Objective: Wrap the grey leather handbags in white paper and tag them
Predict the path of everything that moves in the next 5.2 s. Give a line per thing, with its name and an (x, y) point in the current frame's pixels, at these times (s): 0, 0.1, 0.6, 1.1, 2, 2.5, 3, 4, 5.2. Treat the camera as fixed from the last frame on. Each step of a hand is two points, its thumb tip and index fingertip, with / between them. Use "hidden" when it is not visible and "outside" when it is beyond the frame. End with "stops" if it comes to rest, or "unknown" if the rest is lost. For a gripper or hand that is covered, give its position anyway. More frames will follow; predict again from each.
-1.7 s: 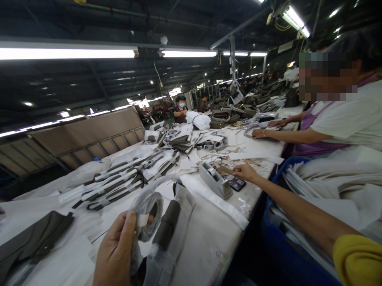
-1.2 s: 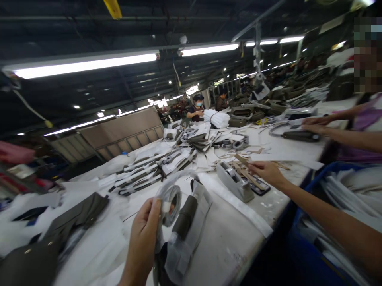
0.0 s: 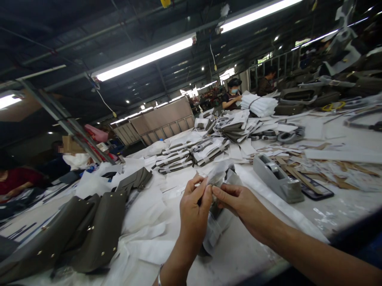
grey handbag wrapped in white paper: (216, 221) (215, 221) (210, 220) (212, 221) (214, 220) (215, 217) (213, 216) (215, 202) (212, 206)
small paper strip: (209, 185) (207, 185) (211, 194) (209, 189) (203, 189) (203, 189) (201, 188) (201, 187) (204, 187)
left hand: (208, 189)/(212, 180) (206, 188)/(211, 179) (204, 188)/(205, 190) (205, 191)/(205, 184) (200, 195)/(202, 183) (200, 200)/(200, 183) (205, 191)/(199, 184) (204, 188)/(196, 183) (205, 190)/(201, 184)
right hand: (213, 191)/(208, 195) (211, 191)/(209, 197) (212, 185)/(209, 194) (213, 191)/(207, 187) (204, 190)/(215, 196) (206, 190)/(212, 197) (208, 191)/(202, 190) (293, 179)/(295, 183) (254, 193)/(251, 197)

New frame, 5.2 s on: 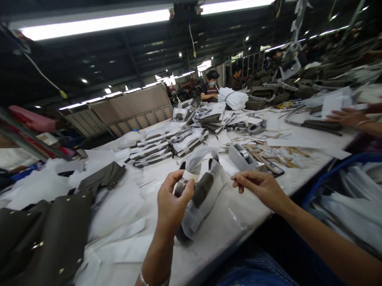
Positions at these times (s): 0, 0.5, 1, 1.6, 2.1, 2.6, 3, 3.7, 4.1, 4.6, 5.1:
grey handbag wrapped in white paper: (198, 195) (200, 201) (197, 204) (195, 202) (196, 202) (192, 202) (205, 182) (195, 196) (196, 195) (192, 196) (192, 196)
left hand: (191, 180)/(186, 174) (193, 185)/(189, 177) (196, 185)/(192, 179) (191, 181)/(188, 175) (198, 189)/(192, 178) (190, 197)/(170, 179) (207, 188)/(193, 167) (195, 174)/(188, 168) (196, 176)/(191, 167) unknown
right hand: (236, 177)/(232, 181) (195, 181)/(203, 193) (198, 182)/(205, 191) (208, 176)/(203, 168) (196, 175)/(196, 163) (223, 171)/(215, 170) (241, 181)/(236, 182) (257, 181)/(250, 181) (276, 153)/(271, 152) (261, 148)/(263, 147) (264, 133)/(265, 136)

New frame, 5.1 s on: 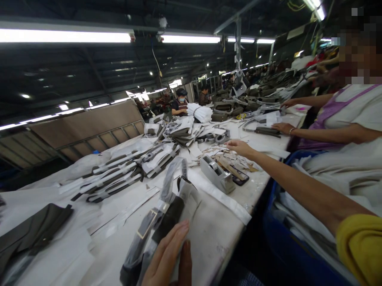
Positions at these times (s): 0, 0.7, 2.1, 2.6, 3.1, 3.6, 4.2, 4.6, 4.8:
brown hang tag with string: (226, 145) (201, 221) (199, 230) (207, 241) (218, 245) (217, 245) (220, 253) (217, 253) (223, 244)
left hand: (184, 243)/(190, 229) (205, 204)/(207, 202) (188, 224)/(189, 214) (187, 231)/(187, 221) (213, 240)/(211, 225) (214, 237)/(219, 237) (219, 241)/(221, 243) (212, 237)/(217, 242) (207, 234)/(211, 238)
right hand: (226, 145)/(227, 147) (196, 202)/(199, 202) (213, 235)/(206, 226) (228, 230)/(210, 227) (229, 228)/(216, 225) (226, 227)/(220, 226) (227, 230)/(222, 229) (229, 230)/(224, 232) (232, 227)/(226, 228)

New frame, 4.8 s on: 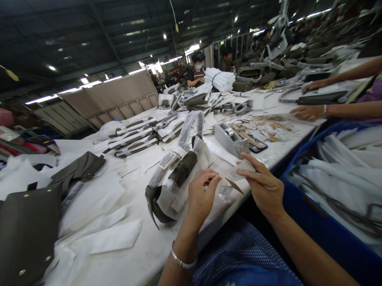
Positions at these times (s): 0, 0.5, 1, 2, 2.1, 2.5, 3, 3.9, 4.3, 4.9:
brown hang tag with string: (233, 185) (228, 182) (220, 186) (216, 188) (215, 189) (215, 186) (235, 186) (232, 191) (220, 202) (217, 219)
left hand: (218, 177)/(221, 181) (199, 170)/(201, 167) (203, 172)/(204, 169) (210, 179)/(216, 180) (210, 178)/(215, 180) (212, 176)/(214, 178) (197, 167)/(199, 174) (204, 171)/(208, 181) (196, 163)/(201, 168) (182, 179)/(190, 179)
right hand: (244, 174)/(239, 172) (245, 170)/(240, 168) (236, 174)/(228, 172) (231, 175)/(230, 160) (228, 177)/(228, 161) (221, 184)/(221, 181) (234, 174)/(225, 171) (227, 179)/(217, 179) (216, 190)/(210, 197) (208, 201)/(202, 198)

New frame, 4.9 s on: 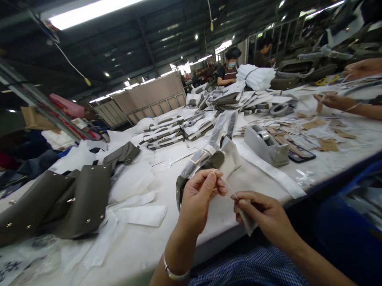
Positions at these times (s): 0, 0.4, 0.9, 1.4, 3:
grey handbag wrapped in white paper: (204, 163) (204, 163) (204, 163) (204, 163) (201, 182)
brown hang tag with string: (248, 220) (220, 182) hidden hidden (208, 221)
left hand: (215, 174)/(222, 176) (174, 168)/(176, 163) (193, 174)/(192, 176) (163, 169)/(167, 163) (212, 237)/(222, 234)
right hand: (237, 201)/(230, 197) (213, 176)/(214, 180) (195, 169)/(194, 173) (207, 183)/(209, 182) (188, 177)/(180, 175)

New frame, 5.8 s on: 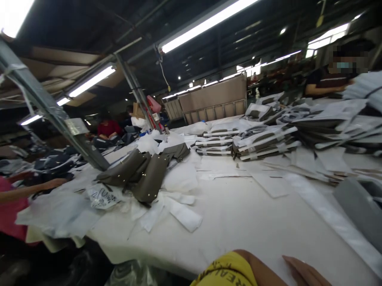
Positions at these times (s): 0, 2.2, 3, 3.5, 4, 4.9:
grey leather handbag with gold studs: (151, 179) (267, 211) (257, 226) (261, 227) (260, 228) (249, 221)

